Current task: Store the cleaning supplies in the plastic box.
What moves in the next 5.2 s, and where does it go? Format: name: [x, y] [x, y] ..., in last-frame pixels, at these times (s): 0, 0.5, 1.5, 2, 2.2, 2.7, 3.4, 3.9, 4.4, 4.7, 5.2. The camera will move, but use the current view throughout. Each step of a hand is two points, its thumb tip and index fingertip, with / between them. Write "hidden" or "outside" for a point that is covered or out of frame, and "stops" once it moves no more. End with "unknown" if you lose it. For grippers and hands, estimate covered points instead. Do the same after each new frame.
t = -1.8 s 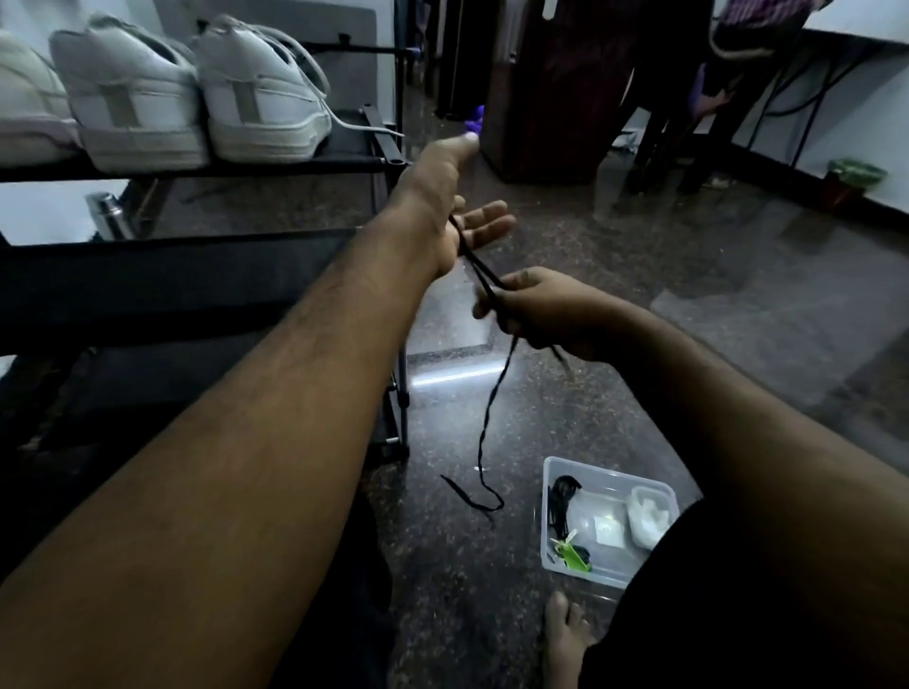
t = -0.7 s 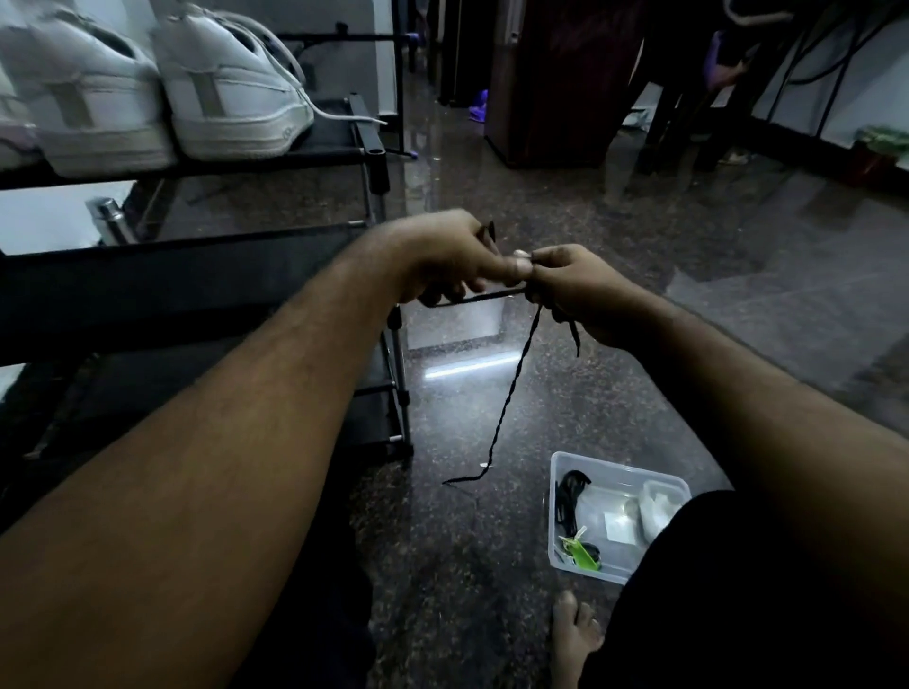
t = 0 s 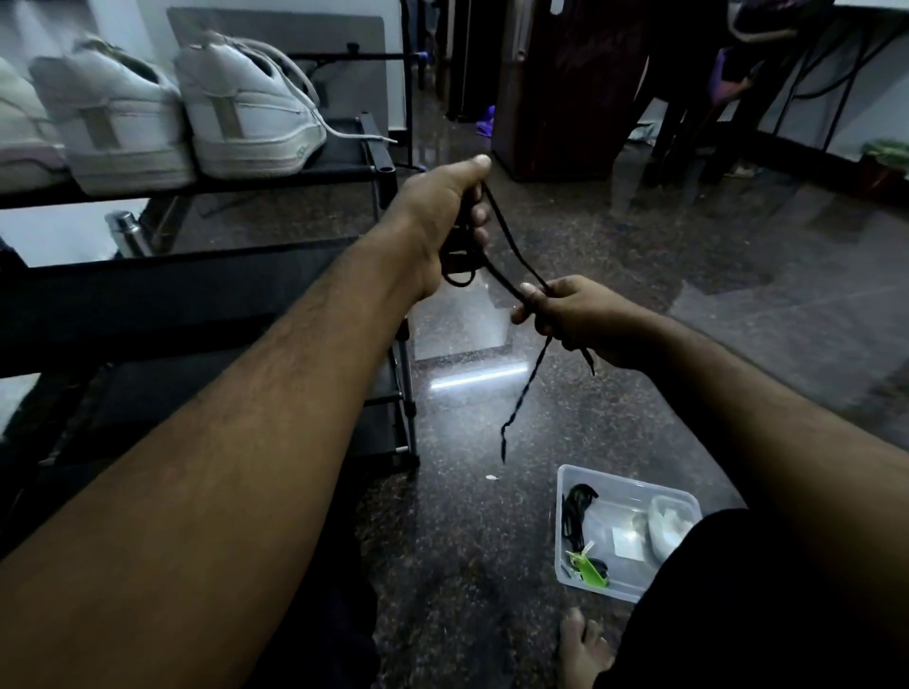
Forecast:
black shoelace: [508, 284] [515, 304] [483, 270] [486, 277] [486, 282] [507, 314] [474, 318] [487, 327] [483, 302] [445, 290] [435, 292]
left hand: [492, 164]/[484, 195] [544, 282]/[502, 296] [499, 176]/[477, 202] [499, 229]/[449, 225] [494, 211]/[427, 211] [506, 292]/[470, 291] [519, 317]/[508, 298] [527, 297]/[512, 292] [507, 271]/[497, 272] [484, 260]/[470, 259] [464, 247]/[458, 247]
right hand: [521, 283]/[516, 320] [505, 261]/[496, 288] [505, 254]/[495, 290] [505, 260]/[489, 298] [505, 270]/[490, 309] [505, 279]/[491, 305] [508, 249]/[486, 277] [519, 243]/[501, 266] [518, 243]/[501, 263] [520, 252]/[500, 268] [513, 263]/[494, 281]

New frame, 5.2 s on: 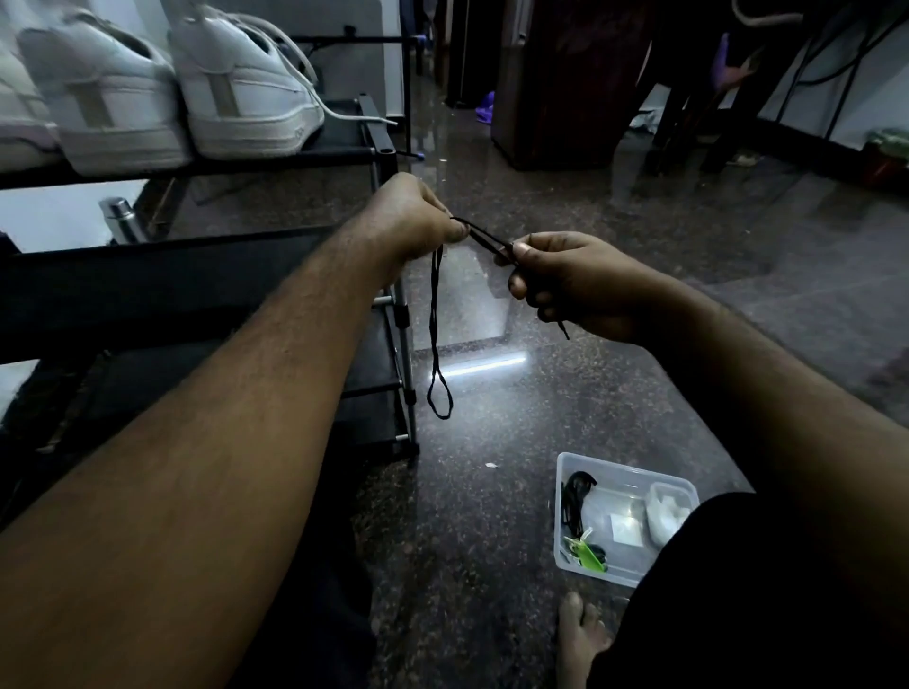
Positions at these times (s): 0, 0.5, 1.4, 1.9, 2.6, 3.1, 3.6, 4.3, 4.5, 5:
black shoelace: [436, 277] [428, 277] [476, 354] [441, 321] [446, 314] [446, 306] [441, 307] [440, 315] [440, 310] [455, 303]
left hand: [466, 231]/[460, 231] [460, 230]/[453, 230] [521, 286]/[515, 300] [518, 237]/[501, 282] [513, 229]/[515, 261] [504, 229]/[513, 263] [508, 234]/[517, 255] [520, 234]/[519, 269] [520, 231]/[517, 261] [523, 208]/[527, 240]
right hand: [516, 247]/[497, 266] [515, 256]/[503, 273] [497, 252]/[506, 262] [529, 238]/[524, 239] [529, 227]/[521, 230] [535, 223]/[528, 214] [534, 228]/[524, 223] [529, 230]/[522, 222] [525, 235]/[518, 228] [530, 210]/[516, 210]

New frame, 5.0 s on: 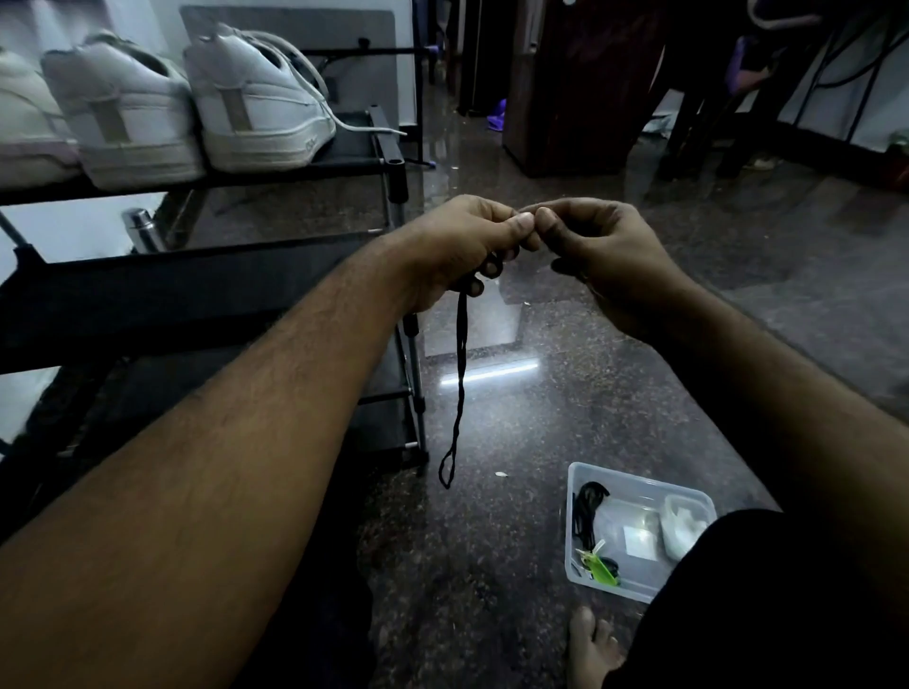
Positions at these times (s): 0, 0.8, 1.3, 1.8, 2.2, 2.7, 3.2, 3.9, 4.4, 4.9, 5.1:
black shoelace: [463, 313] [474, 281] [504, 290] [552, 313] [521, 307] [569, 296] [524, 326] [555, 250] [645, 254] [650, 502] [632, 513]
left hand: [532, 217]/[535, 249] [508, 189]/[500, 206] [529, 188]/[544, 214] [538, 214]/[538, 204] [523, 233]/[533, 225] [444, 264]/[450, 259] [558, 343]/[555, 276] [558, 227]/[548, 271] [642, 280]/[652, 282] [598, 526]/[590, 508] [571, 525]/[563, 504]
right hand: [538, 219]/[524, 219] [512, 275]/[524, 287] [503, 277]/[505, 249] [524, 221]/[500, 248] [496, 276]/[490, 260] [533, 259]/[517, 280] [534, 304]/[522, 301] [593, 223]/[583, 242] [621, 235]/[612, 245] [639, 503]/[632, 513] [629, 526]/[620, 532]

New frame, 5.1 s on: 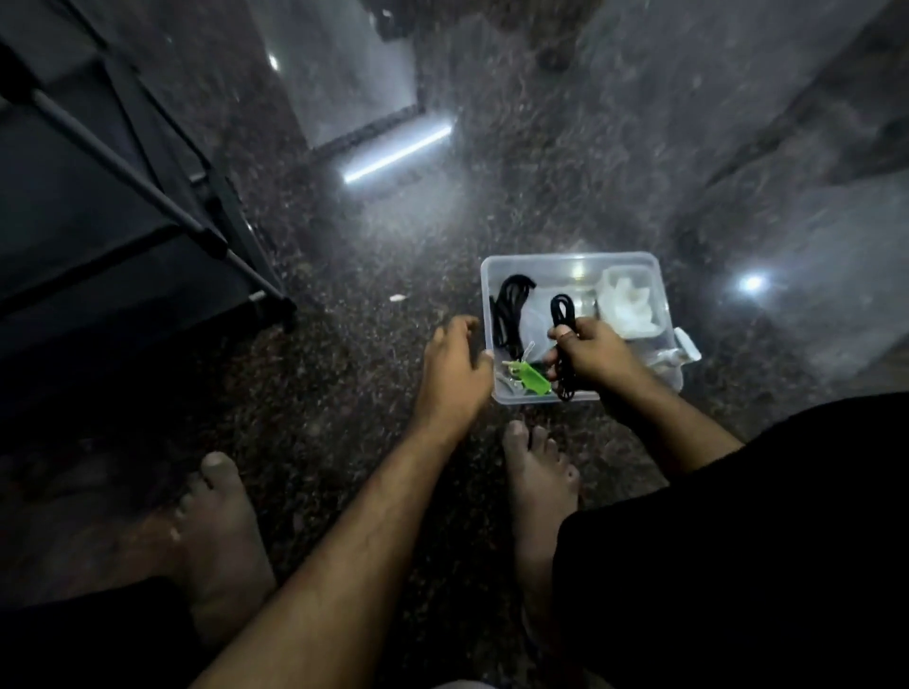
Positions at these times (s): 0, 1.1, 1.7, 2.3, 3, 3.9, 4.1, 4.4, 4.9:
black shoelace: [564, 341] [317, 211] stops
clear plastic box: [578, 328] [528, 327] [506, 336] [443, 282] [376, 224] [362, 201] [356, 198] [339, 194] [329, 193]
small clear spray bottle with white pump: [668, 358] [668, 358] [668, 358] [668, 358] [668, 358] [432, 220] [414, 211] [408, 204] [413, 196]
left hand: [488, 352]/[476, 326] [441, 369]/[445, 334] [408, 372]/[411, 357] [362, 336]/[364, 330] [306, 288]/[313, 279] [350, 277]/[346, 275] [342, 274]/[338, 269] [318, 269]/[319, 266] [311, 269]/[308, 261]
right hand: [561, 329]/[551, 338] [519, 331]/[515, 309] [630, 377]/[617, 365] [539, 306]/[537, 311] [478, 232]/[475, 228] [441, 210]/[448, 206] [411, 214]/[420, 202] [400, 220]/[406, 203] [403, 227]/[418, 185]

